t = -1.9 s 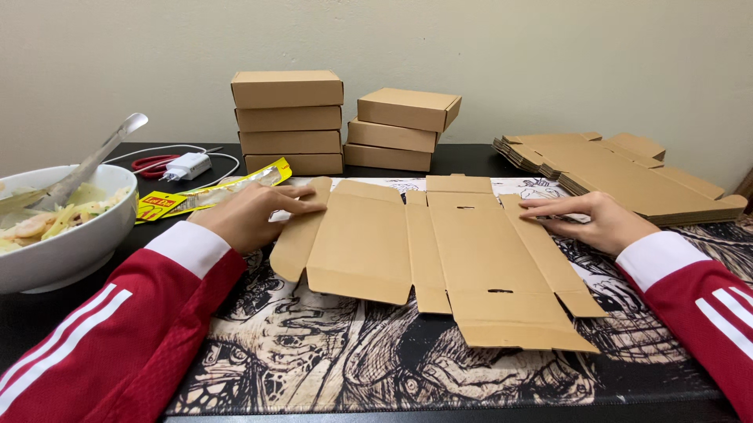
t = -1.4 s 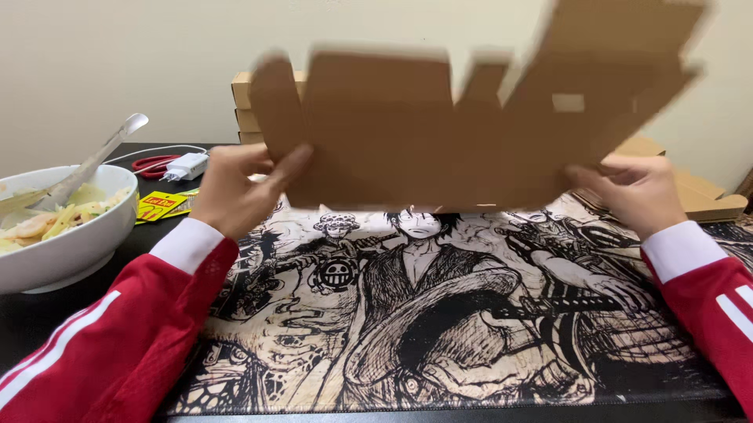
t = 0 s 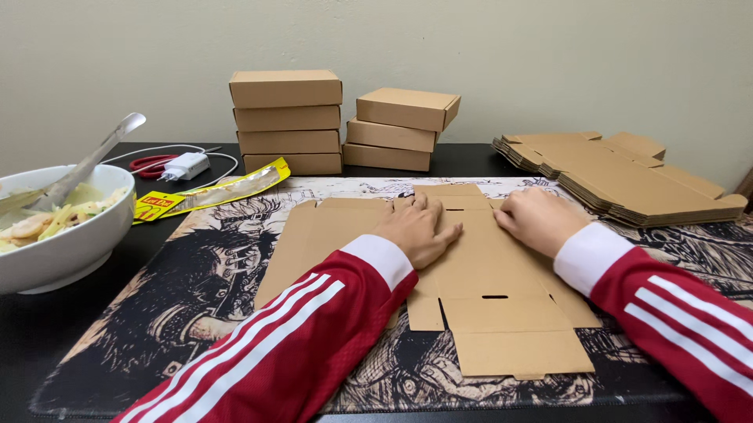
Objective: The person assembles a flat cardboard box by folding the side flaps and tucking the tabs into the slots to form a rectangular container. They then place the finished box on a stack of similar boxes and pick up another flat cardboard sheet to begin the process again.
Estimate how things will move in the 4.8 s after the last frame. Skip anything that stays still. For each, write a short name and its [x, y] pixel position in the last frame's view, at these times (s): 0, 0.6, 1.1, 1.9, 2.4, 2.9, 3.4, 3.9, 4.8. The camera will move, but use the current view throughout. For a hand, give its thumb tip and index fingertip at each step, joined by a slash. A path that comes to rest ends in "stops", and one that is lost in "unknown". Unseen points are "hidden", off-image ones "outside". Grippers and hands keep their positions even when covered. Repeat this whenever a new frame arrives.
right hand: [496, 214]/[505, 223] [498, 214]/[510, 226] [498, 214]/[511, 229] [492, 210]/[510, 225] [486, 211]/[505, 229] [485, 216]/[502, 231] [476, 212]/[483, 223] [462, 214]/[469, 213] [456, 207]/[467, 216]

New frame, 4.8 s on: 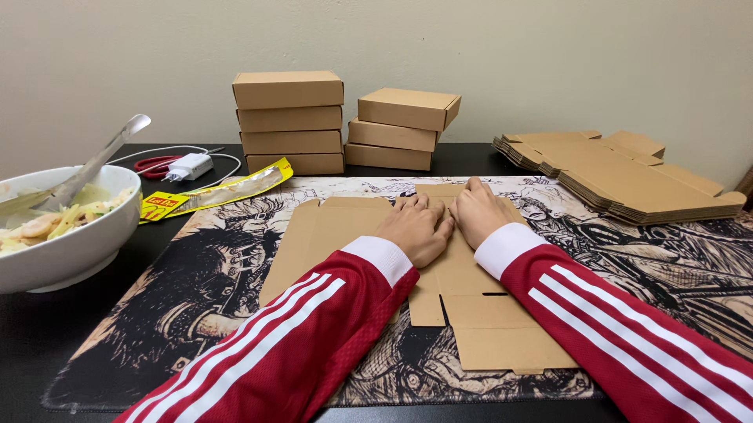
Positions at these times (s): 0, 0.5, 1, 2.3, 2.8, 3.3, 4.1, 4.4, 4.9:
left hand: [450, 221]/[443, 206] [450, 220]/[443, 206] [450, 221]/[443, 205] [447, 218]/[438, 219] [449, 217]/[440, 216] [448, 217]/[441, 222] [460, 228]/[448, 207] [462, 226]/[447, 215] [463, 227]/[447, 216]
right hand: [456, 206]/[466, 215] [455, 204]/[463, 215] [447, 200]/[452, 215] [458, 207]/[456, 212] [500, 214]/[497, 219] [495, 216]/[502, 226] [500, 223]/[486, 212] [535, 267]/[507, 231] [527, 298]/[502, 233]

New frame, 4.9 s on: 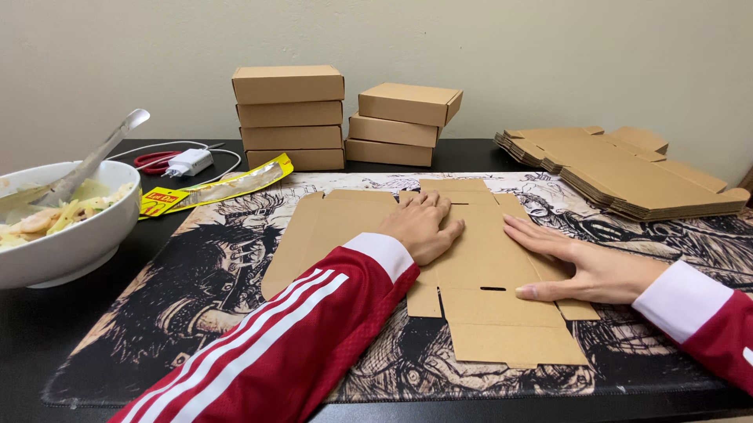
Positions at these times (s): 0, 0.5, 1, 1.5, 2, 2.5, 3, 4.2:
flat die-cut cardboard box blank: [433, 253] [449, 249] [450, 250] [449, 249] [450, 250] [450, 250] [457, 250] [463, 251]
left hand: [464, 222]/[447, 211] [470, 278]/[450, 214] [473, 278]/[450, 214] [469, 279]/[450, 216] [471, 278]/[451, 215] [467, 257]/[445, 213] [400, 284]/[393, 215] [407, 238]/[374, 204]
right hand: [528, 294]/[503, 229] [556, 298]/[527, 226] [529, 314]/[511, 227] [521, 300]/[490, 232] [517, 287]/[492, 220] [478, 290]/[449, 201] [488, 292]/[464, 202] [439, 291]/[435, 208]

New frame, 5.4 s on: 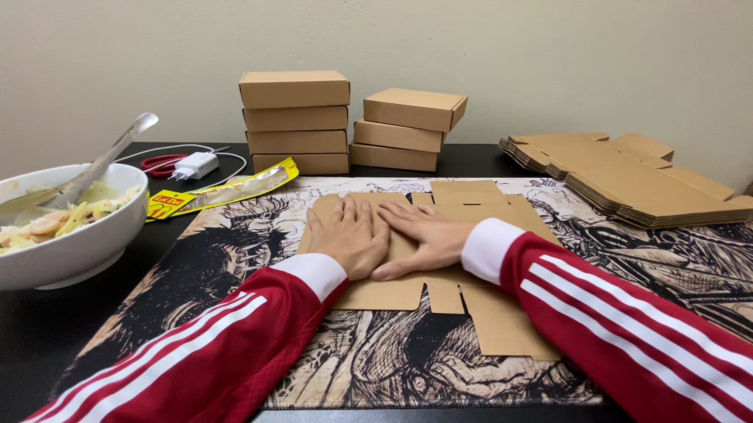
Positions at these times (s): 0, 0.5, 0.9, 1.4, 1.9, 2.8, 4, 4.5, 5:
left hand: [382, 225]/[366, 204] [392, 227]/[370, 203] [395, 225]/[373, 203] [396, 226]/[373, 203] [397, 226]/[374, 203] [397, 224]/[374, 203] [400, 225]/[376, 203] [396, 220]/[375, 201] [398, 232]/[376, 205]
right hand: [378, 278]/[381, 211] [427, 226]/[429, 201] [415, 214]/[421, 195] [445, 213]/[452, 198] [449, 203]/[468, 194] [487, 212]/[511, 202] [430, 222]/[435, 203] [401, 273]/[401, 224] [434, 288]/[421, 230]

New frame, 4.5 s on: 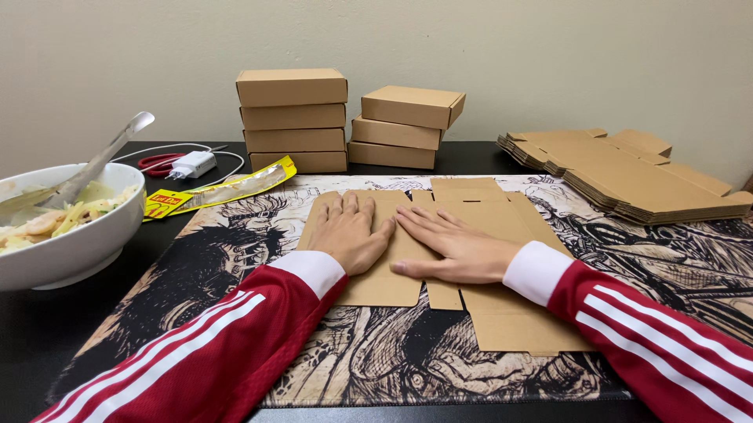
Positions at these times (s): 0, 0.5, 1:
left hand: [391, 217]/[371, 198] [394, 229]/[372, 202] [405, 233]/[369, 203]
right hand: [397, 270]/[396, 221] [430, 284]/[416, 227] [437, 278]/[419, 226]

